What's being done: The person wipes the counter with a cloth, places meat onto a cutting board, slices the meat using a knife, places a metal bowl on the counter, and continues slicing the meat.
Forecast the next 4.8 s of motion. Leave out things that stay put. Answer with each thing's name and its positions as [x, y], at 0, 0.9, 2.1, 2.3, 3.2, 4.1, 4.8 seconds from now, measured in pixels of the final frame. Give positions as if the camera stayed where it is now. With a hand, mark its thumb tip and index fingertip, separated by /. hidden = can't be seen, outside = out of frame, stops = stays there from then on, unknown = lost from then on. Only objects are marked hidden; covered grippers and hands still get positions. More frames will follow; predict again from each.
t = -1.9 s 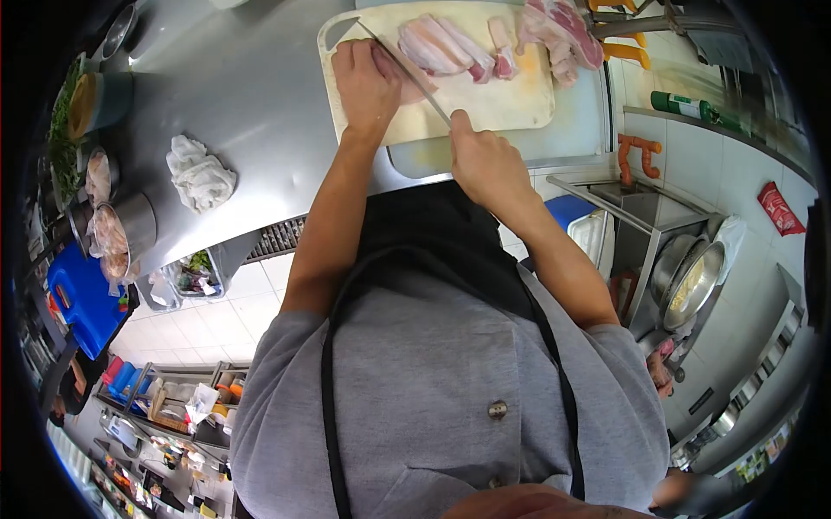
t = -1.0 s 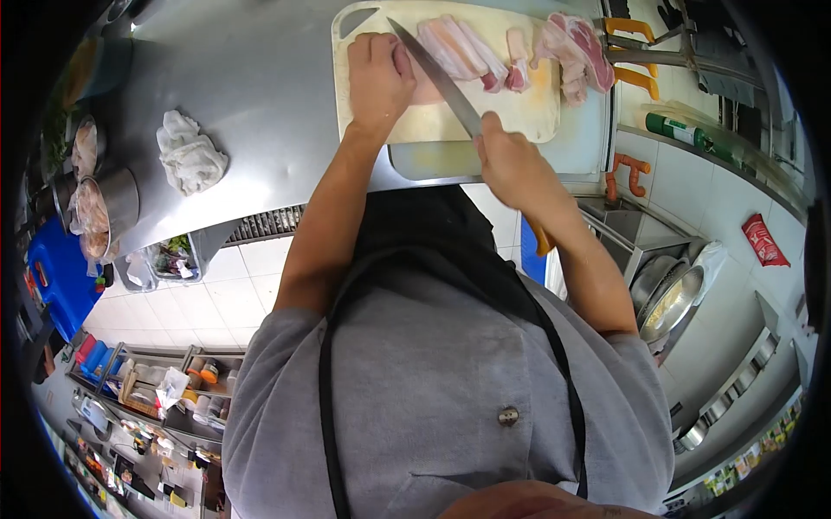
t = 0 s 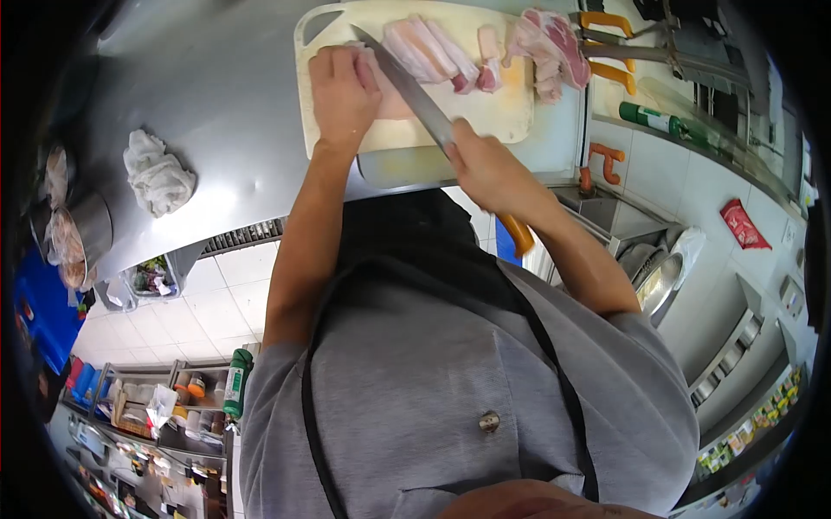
long knife with orange handle: [435, 122] [410, 102] [466, 107] [471, 91] [414, 124] [391, 88] [380, 73]
slab of pork belly: [387, 88] [385, 87] [379, 87] [376, 84] [379, 90] [373, 83] [371, 79]
thin strip of pork belly: hidden hidden [435, 86] [450, 111] stops
right hand: [444, 144]/[454, 139] [425, 131]/[432, 122] [476, 139]/[482, 125] [474, 127]/[479, 116] [434, 163]/[439, 153] [403, 107]/[414, 98] [392, 91]/[400, 82]

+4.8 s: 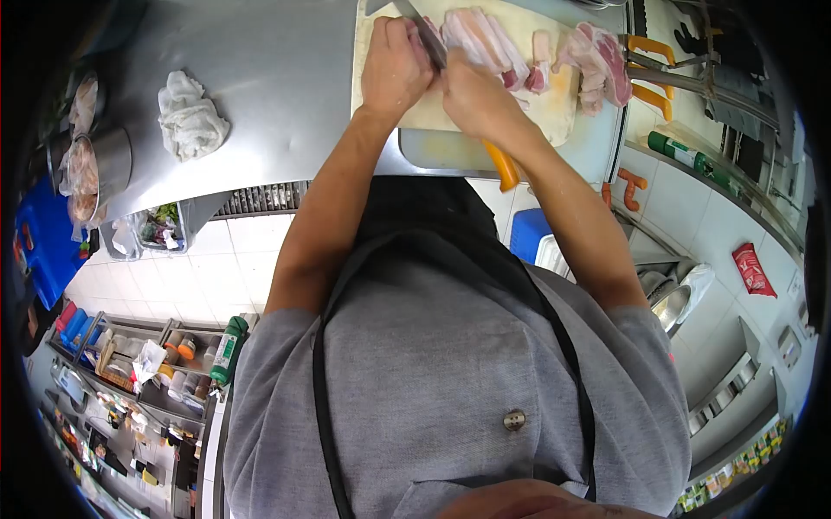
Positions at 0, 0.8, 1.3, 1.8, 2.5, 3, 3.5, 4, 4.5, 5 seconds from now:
long knife with orange handle: [438, 54] [430, 45] [435, 60] [444, 78] [468, 116] [462, 128] [424, 64] [455, 129] [415, 53] [451, 127]
slab of pork belly: [428, 58] [426, 57] [427, 65] [427, 58] [414, 62] [411, 66] stops
left hand: [416, 38]/[409, 25] [418, 39]/[412, 27] [417, 39]/[411, 27] [415, 37]/[410, 24] [409, 66]/[405, 53] [407, 65]/[404, 50] [404, 66]/[402, 53] [408, 69]/[406, 58] [403, 61]/[400, 49] [407, 68]/[404, 56]
right hand: [447, 73]/[456, 66] [443, 78]/[449, 69] [445, 91]/[456, 86] [458, 115]/[465, 104] [481, 153]/[489, 148] [481, 168]/[490, 165] [440, 100]/[448, 87] [468, 169]/[476, 159] [421, 77]/[437, 74] [464, 169]/[472, 161]

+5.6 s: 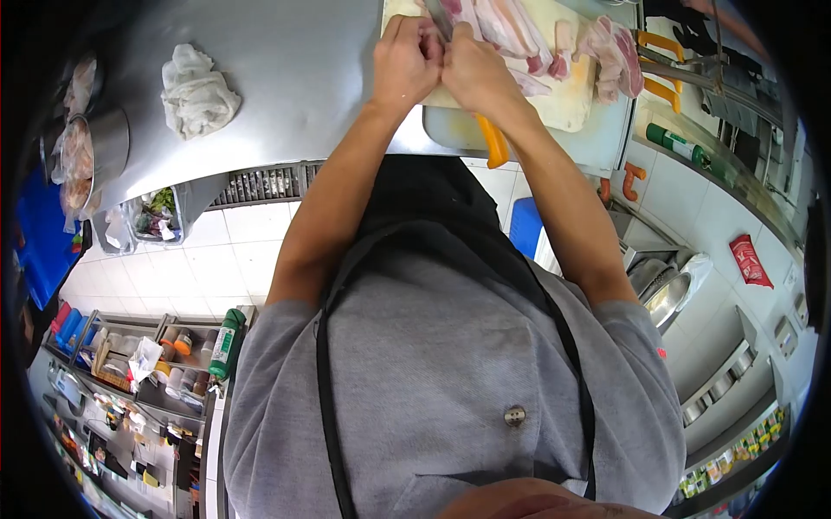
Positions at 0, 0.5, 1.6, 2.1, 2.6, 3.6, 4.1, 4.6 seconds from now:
long knife with orange handle: [444, 26] [473, 98] [482, 108] [550, 159] [591, 74] [571, 62] stops
slab of pork belly: [434, 43] [441, 45] [431, 40] [468, 37] [494, 36] [493, 48] stops
left hand: [432, 39]/[431, 27] [437, 41]/[437, 31] [434, 40]/[431, 30] [472, 45]/[464, 24] [488, 50]/[473, 21] [417, 45]/outside [485, 352]/[507, 353] [427, 321]/[432, 311]
right hand: [451, 57]/[462, 47] [480, 136]/[489, 125] [499, 151]/[503, 140] [553, 198]/[559, 192] [591, 112]/[602, 92] [507, 239]/[510, 236] [422, 384]/[424, 382] [410, 442]/[409, 441]

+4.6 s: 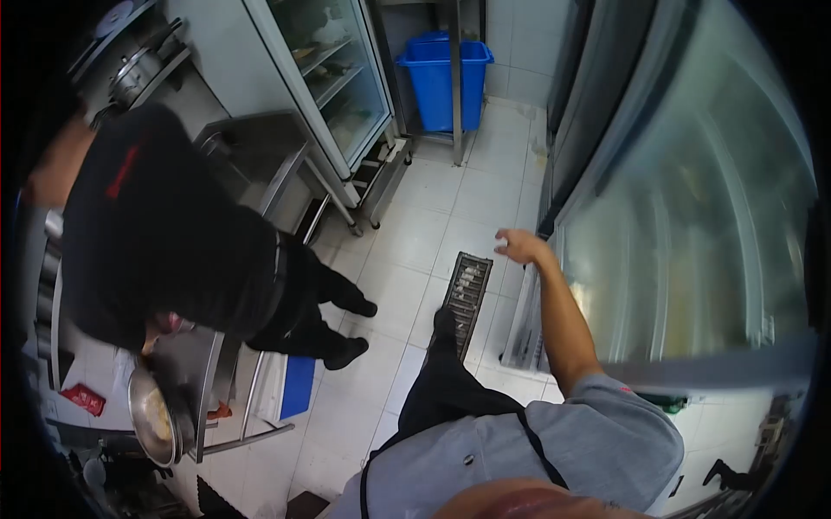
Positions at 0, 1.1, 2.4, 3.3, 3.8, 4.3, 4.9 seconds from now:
large steel mixing bowl: hidden outside [391, 128] outside hidden outside hidden
left hand: [393, 460]/[386, 459] [419, 155]/[413, 166] [471, 341]/[471, 353] outside outside outside outside
right hand: [494, 250]/[496, 237] outside [372, 105]/[372, 105] outside unknown

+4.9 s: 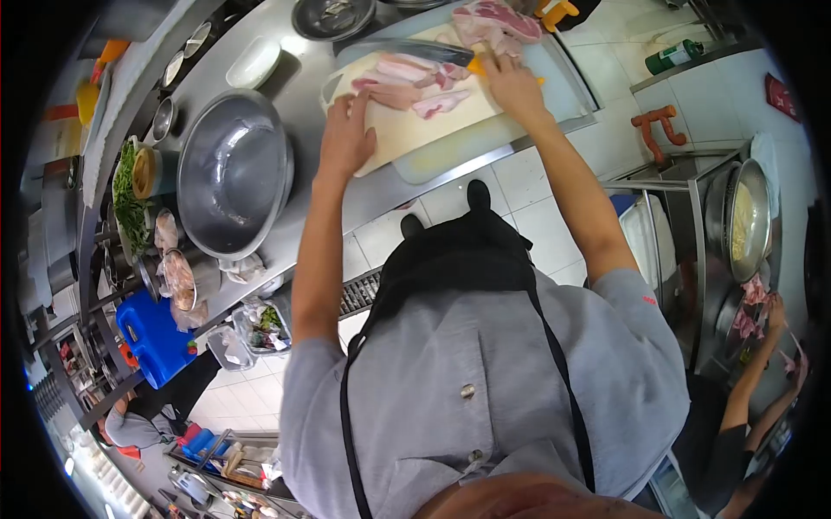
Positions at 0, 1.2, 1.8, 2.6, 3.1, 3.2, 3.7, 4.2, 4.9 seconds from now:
long knife with orange handle: [460, 56] [506, 96] [486, 124] [468, 129] [452, 121] [463, 127] [483, 137] [477, 134] [470, 134]
thin strip of pork belly: [440, 104] [419, 114] [416, 116] [422, 125] [422, 120] [420, 119] [415, 123] [414, 125] [406, 126]
left hand: [365, 127]/[366, 91] [417, 124]/[415, 110] [415, 128]/[416, 108] [423, 122]/[424, 114] [422, 123]/[421, 115] [421, 123]/[420, 116] [411, 127]/[410, 116] [410, 130]/[411, 120] [405, 137]/[403, 126]
right hand: [493, 77]/[489, 56] [526, 137]/[523, 121] [505, 148]/[507, 138] [498, 146]/[492, 137] [485, 138]/[476, 127] [494, 143]/[486, 130] [514, 149]/[514, 140] [501, 143]/[496, 135] [510, 147]/[496, 134]

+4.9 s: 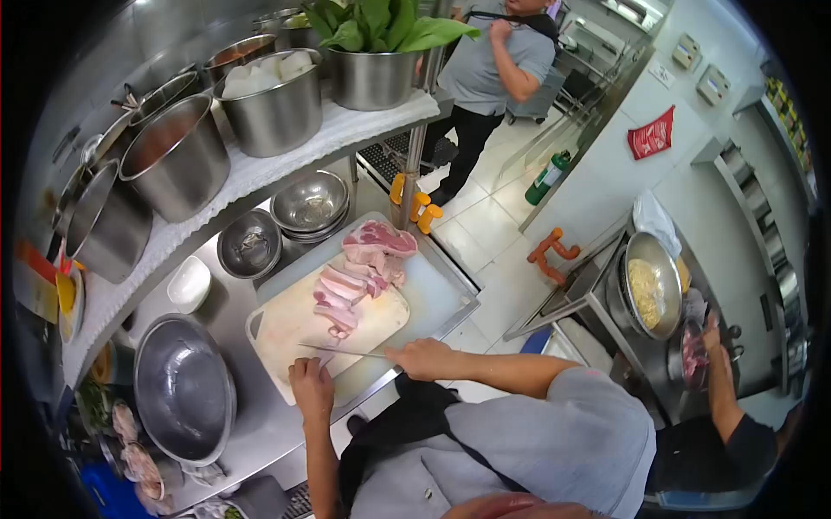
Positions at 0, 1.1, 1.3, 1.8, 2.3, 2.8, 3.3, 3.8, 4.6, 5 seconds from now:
long knife with orange handle: [374, 356] [371, 347] [369, 345] [363, 347] [366, 351] [357, 371] [376, 375] [358, 376] [362, 361] [350, 366]
right hand: [405, 363]/[393, 354] [403, 363]/[395, 352] [401, 364]/[394, 355] [387, 361]/[389, 352] [395, 364]/[392, 356] [384, 383]/[381, 376] [396, 385]/[400, 376] [380, 385]/[381, 379] [378, 372]/[385, 364] [369, 376]/[371, 369]

